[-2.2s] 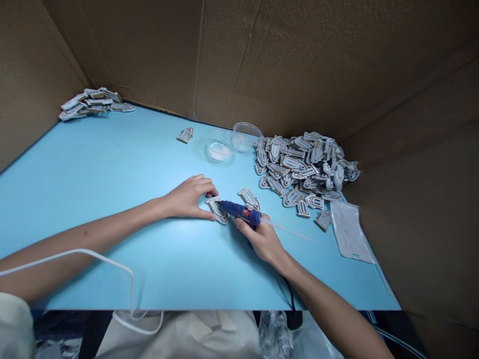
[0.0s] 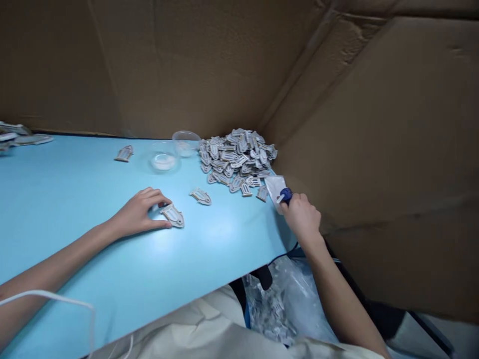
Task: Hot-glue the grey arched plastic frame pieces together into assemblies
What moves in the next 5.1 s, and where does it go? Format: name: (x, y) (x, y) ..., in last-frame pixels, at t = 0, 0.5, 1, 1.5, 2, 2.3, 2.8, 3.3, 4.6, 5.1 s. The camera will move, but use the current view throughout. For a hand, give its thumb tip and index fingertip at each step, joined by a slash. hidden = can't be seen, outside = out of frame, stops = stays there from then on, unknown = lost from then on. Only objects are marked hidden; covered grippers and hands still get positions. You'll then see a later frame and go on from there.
blue hot glue gun: (285, 195) (282, 206) stops
grey arched frame piece: (201, 196) (201, 196) (189, 204) (183, 214) (183, 217) (183, 218) (183, 219) (183, 221) stops
left hand: (173, 224)/(170, 207) (172, 221)/(170, 205) (173, 214)/(176, 193) (178, 215)/(185, 198) (178, 219)/(184, 200) (178, 220)/(184, 201) (178, 220)/(184, 200) (179, 221)/(186, 201) (183, 226)/(185, 207) (179, 226)/(183, 205)
right hand: (281, 199)/(288, 200) (239, 189)/(234, 186) (192, 216)/(187, 191) (186, 234)/(184, 201) (187, 237)/(186, 214) (187, 235)/(181, 212) (186, 233)/(179, 209) (185, 234)/(181, 213) (181, 211)/(184, 216) (197, 193)/(205, 207)

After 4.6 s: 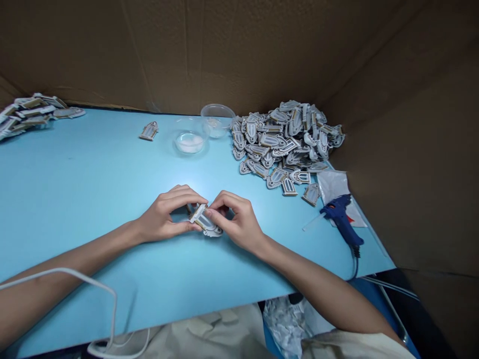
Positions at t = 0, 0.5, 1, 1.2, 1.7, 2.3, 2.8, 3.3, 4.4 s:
grey arched frame piece: (206, 220) (204, 219) (204, 221) (205, 220) (217, 205) (213, 201) (213, 201) (213, 201) (218, 204)
left hand: (205, 229)/(209, 205) (201, 229)/(207, 203) (204, 232)/(211, 206) (203, 229)/(213, 203) (209, 210)/(215, 199) (207, 222)/(206, 223) (208, 204)/(209, 211) (214, 101)/(213, 103) (197, 228)/(194, 196)
right hand: (204, 209)/(208, 215) (226, 190)/(234, 207) (203, 211)/(209, 217) (213, 193)/(228, 212) (237, 175)/(247, 195) (226, 199)/(235, 218) (236, 192)/(241, 209) (262, 174)/(260, 190) (212, 214)/(214, 190)

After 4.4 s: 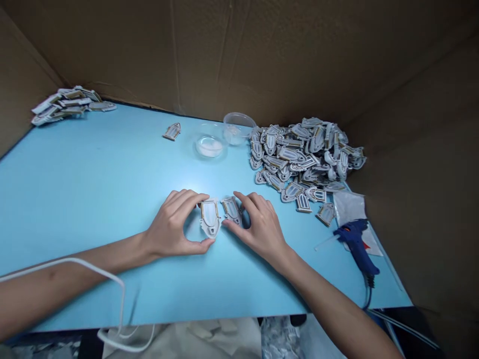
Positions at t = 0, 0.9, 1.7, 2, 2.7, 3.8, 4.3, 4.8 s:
grey arched frame piece: hidden hidden hidden hidden hidden (202, 190) (194, 199) (196, 202)
grey arched frame piece: hidden hidden hidden hidden hidden (234, 193) (215, 194) (215, 194)
left hand: (211, 231)/(212, 200) (218, 242)/(217, 208) (208, 228)/(215, 218) (156, 162)/(160, 157) (61, 125)/(62, 122) (204, 204)/(206, 202) (201, 206)/(196, 208) (202, 200)/(199, 203)
right hand: (225, 219)/(229, 196) (220, 230)/(219, 192) (287, 131)/(314, 96) (171, 150)/(170, 136) (68, 106)/(67, 97) (228, 193)/(228, 178) (221, 149)/(208, 147) (209, 132)/(207, 135)

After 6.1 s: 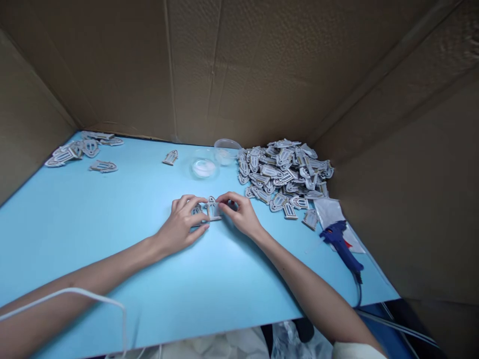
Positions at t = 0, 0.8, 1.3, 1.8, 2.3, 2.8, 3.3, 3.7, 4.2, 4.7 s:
grey arched frame piece: (198, 210) (198, 210) (198, 210) (196, 216) (196, 216) (196, 220) stops
thin translucent white insert: hidden hidden hidden hidden (206, 160) (206, 217) (198, 222) stops
left hand: (205, 222)/(209, 223) (205, 224)/(210, 225) (205, 223)/(211, 222) (202, 219)/(209, 211) (202, 218)/(209, 209) (199, 231)/(204, 200) (199, 231)/(204, 199) (199, 231)/(204, 200) (198, 230)/(204, 200) (200, 224)/(206, 201)
right hand: (220, 203)/(215, 204) (215, 206)/(211, 207) (215, 202)/(214, 196) (200, 166)/(199, 168) (205, 156)/(203, 158) (208, 218)/(207, 216) (201, 220)/(198, 217) (201, 219)/(197, 216) (212, 217)/(210, 210) (340, 248)/(341, 248)

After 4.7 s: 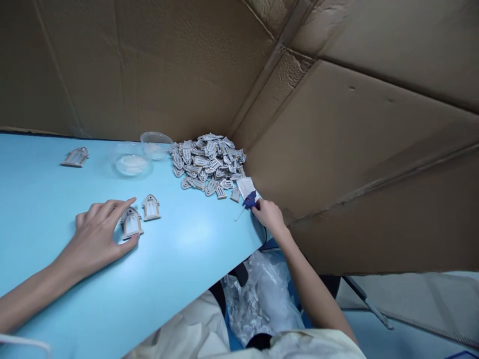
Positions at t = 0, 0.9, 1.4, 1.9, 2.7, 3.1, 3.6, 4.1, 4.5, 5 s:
blue hot glue gun: (251, 201) (253, 194) (173, 207) (168, 206) (166, 207) (166, 205) (199, 181) (231, 171) (202, 182) (170, 213)
grey arched frame piece: (151, 207) (151, 207) (144, 210) (145, 211) (145, 211) (146, 211) (154, 218) (159, 229) (150, 223) (149, 222)
thin translucent white insert: (151, 208) (151, 208) (145, 211) (146, 213) (145, 213) (147, 213) (154, 219) (160, 227) (150, 221) (149, 220)
left hand: (135, 227)/(139, 200) (149, 217)/(144, 192) (152, 223)/(146, 198) (153, 220)/(145, 201) (154, 221)/(145, 201) (155, 221)/(145, 201) (143, 228)/(156, 203) (160, 241)/(161, 214) (160, 239)/(154, 209) (161, 234)/(146, 216)
right hand: (254, 209)/(255, 209) (242, 196)/(245, 202) (170, 211)/(182, 219) (163, 212)/(178, 218) (162, 213)/(178, 219) (165, 207)/(174, 216) (198, 185)/(193, 192) (233, 168)/(225, 177) (202, 180)/(200, 192) (167, 219)/(183, 225)

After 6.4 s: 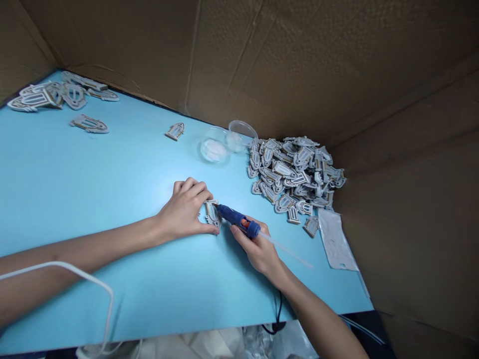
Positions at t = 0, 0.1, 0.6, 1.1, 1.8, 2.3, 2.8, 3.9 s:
blue hot glue gun: (239, 220) (239, 220) (242, 216) (234, 214) (228, 228) (229, 227) (230, 228) (303, 215)
grey arched frame piece: hidden hidden hidden (192, 215) (202, 211) (203, 211) (203, 211) (207, 215)
grey arched frame piece: (213, 214) (212, 215) (213, 212) (236, 193) stops
thin translucent white insert: (213, 213) (212, 214) (213, 210) (222, 203) (235, 192) stops
thin translucent white insert: hidden hidden hidden (192, 218) (203, 213) (204, 213) (204, 213) (208, 216)
left hand: (219, 229)/(211, 204) (219, 229)/(211, 204) (219, 230)/(211, 204) (195, 235)/(205, 206) (208, 227)/(210, 204) (210, 225)/(214, 191) (210, 226)/(213, 192) (210, 224)/(214, 182)
right hand: (230, 224)/(242, 238) (230, 223)/(242, 238) (238, 214)/(243, 228) (230, 225)/(221, 220) (224, 233)/(236, 245) (223, 234)/(235, 245) (223, 233)/(229, 243) (289, 222)/(271, 220)

